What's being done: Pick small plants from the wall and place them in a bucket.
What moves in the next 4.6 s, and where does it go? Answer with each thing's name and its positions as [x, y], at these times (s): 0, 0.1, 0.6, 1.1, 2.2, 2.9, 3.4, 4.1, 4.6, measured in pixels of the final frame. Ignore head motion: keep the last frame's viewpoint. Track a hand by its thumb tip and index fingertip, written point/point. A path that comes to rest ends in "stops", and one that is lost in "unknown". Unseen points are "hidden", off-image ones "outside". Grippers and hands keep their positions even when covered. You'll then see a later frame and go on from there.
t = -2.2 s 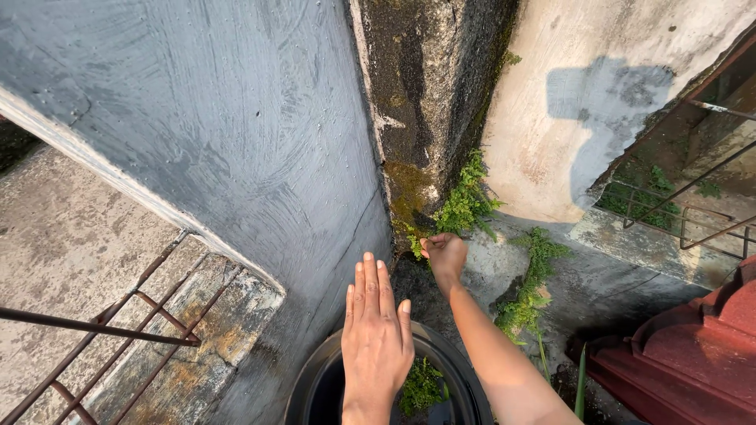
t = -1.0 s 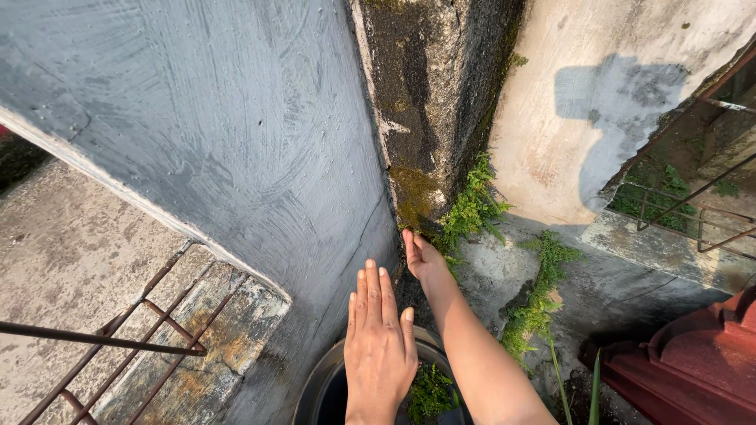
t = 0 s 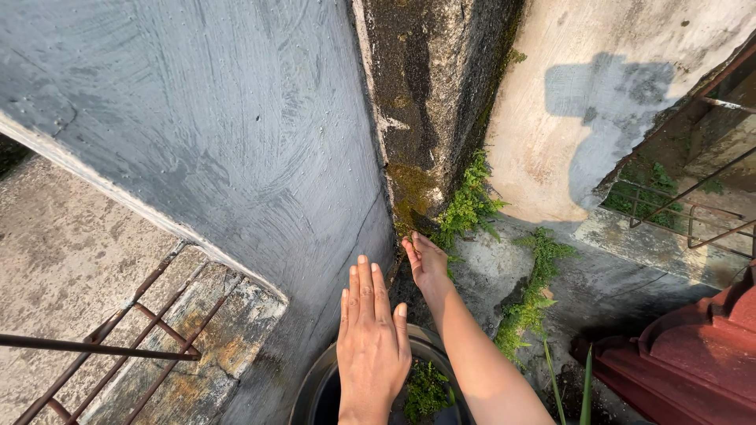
right hand: [415, 236]/[414, 232] [418, 242]/[415, 236] [419, 389]/[404, 364] [413, 240]/[406, 241] [420, 249]/[417, 252] [429, 244]/[425, 252] [422, 249]/[417, 256] [417, 254]/[412, 254] [424, 263]/[419, 263]

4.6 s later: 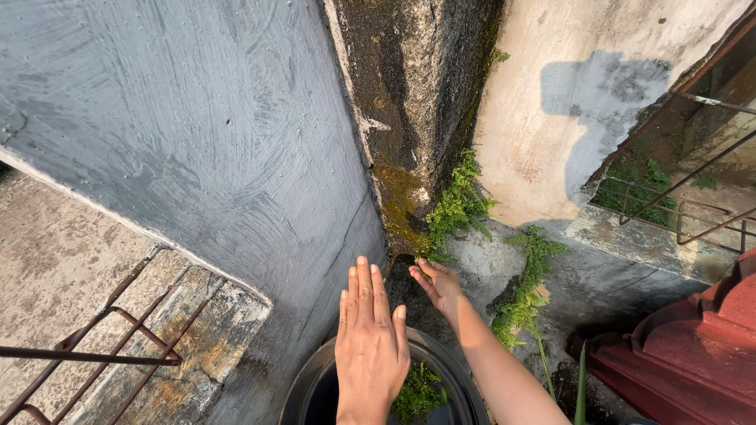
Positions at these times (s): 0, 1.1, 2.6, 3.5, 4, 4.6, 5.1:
small light green fern sprigs: [422, 259] [432, 263] [430, 262] [438, 264] [448, 296] hidden hidden
right hand: [422, 260]/[418, 260] [435, 266]/[428, 271] [435, 258]/[433, 259] [437, 262]/[440, 259] [444, 284]/[438, 281] [418, 242]/[432, 224] [429, 238]/[430, 239]

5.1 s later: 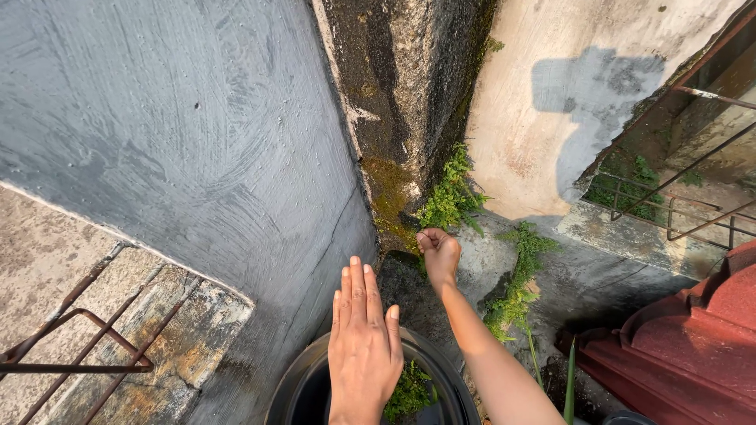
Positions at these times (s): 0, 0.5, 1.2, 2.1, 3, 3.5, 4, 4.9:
left hand: [392, 306]/[362, 268] [393, 307]/[363, 268] [393, 310]/[364, 271] [395, 331]/[364, 289] [435, 394]/[398, 341] [431, 385]/[389, 336] [422, 313]/[390, 273] [399, 283]/[374, 249]
right hand: [420, 234]/[420, 235] [426, 226]/[426, 223] [414, 233]/[411, 233] [397, 422]/[396, 407] outside/[425, 401] [469, 381]/[453, 341] [455, 275]/[448, 262] [430, 226]/[427, 225]

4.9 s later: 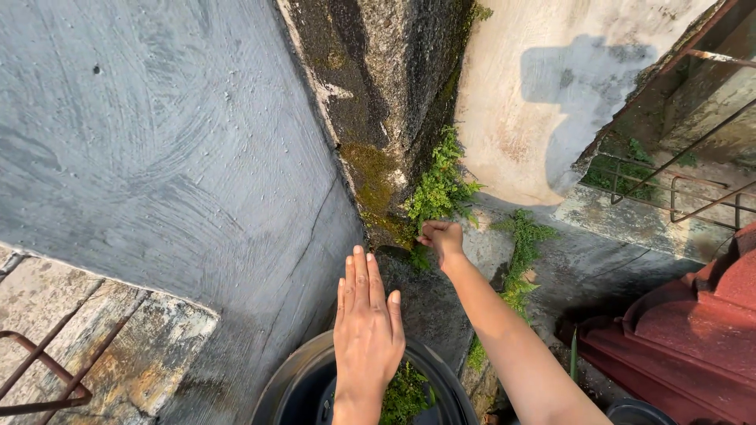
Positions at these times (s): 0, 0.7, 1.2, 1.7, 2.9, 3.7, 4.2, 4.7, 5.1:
small dark green plant tuft: [419, 260] [419, 260] [419, 260] [419, 260] [428, 269] [424, 277] [441, 277] [438, 280] [430, 282]
right hand: [424, 225]/[421, 224] [422, 233]/[418, 234] [426, 248]/[425, 249] [423, 264]/[419, 266] [434, 269]/[430, 269] [414, 284]/[427, 266] [433, 275]/[436, 269] [433, 278]/[432, 268] [433, 284]/[428, 273]

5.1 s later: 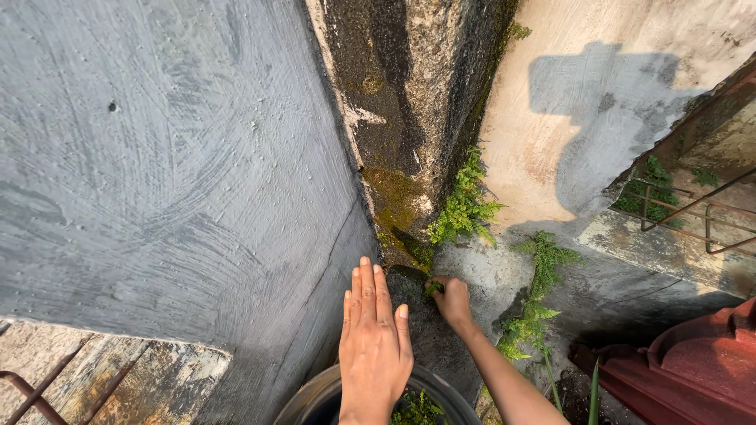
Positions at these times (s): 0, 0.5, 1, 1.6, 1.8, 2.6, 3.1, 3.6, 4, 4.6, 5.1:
small dark green plant tuft: [432, 288] [433, 296] [433, 304] [409, 415] hidden hidden hidden hidden hidden hidden hidden
left hand: [401, 305]/[372, 268] [400, 305]/[371, 270] [398, 305]/[369, 267] [379, 310]/[347, 271] [378, 312]/[346, 272] [379, 308]/[347, 269] [375, 305]/[344, 266] [374, 306]/[342, 267] [378, 306]/[345, 266] [381, 305]/[348, 265] [384, 304]/[352, 263]
right hand: [435, 290]/[430, 279] [426, 298]/[416, 286] [435, 309]/[427, 294] outside [432, 397]/[419, 356] [436, 336]/[426, 305] [423, 238]/[425, 228] [419, 233]/[418, 230] [426, 239]/[426, 231] [427, 232]/[426, 227] [423, 224]/[425, 215]

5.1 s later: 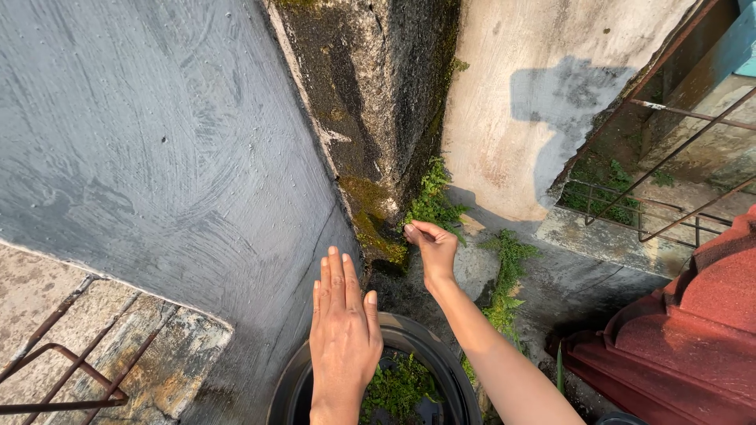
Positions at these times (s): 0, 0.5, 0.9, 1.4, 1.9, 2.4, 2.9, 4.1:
pinch of green fern leaves: hidden hidden [406, 227] [412, 222] [418, 217] [414, 222] [420, 228] [417, 238]
right hand: [409, 228]/[411, 220] [411, 219]/[410, 214] [410, 221]/[408, 219] [413, 206]/[417, 200] [419, 215]/[418, 210] [418, 216]/[415, 213] [424, 222]/[420, 219] [415, 230]/[413, 230]

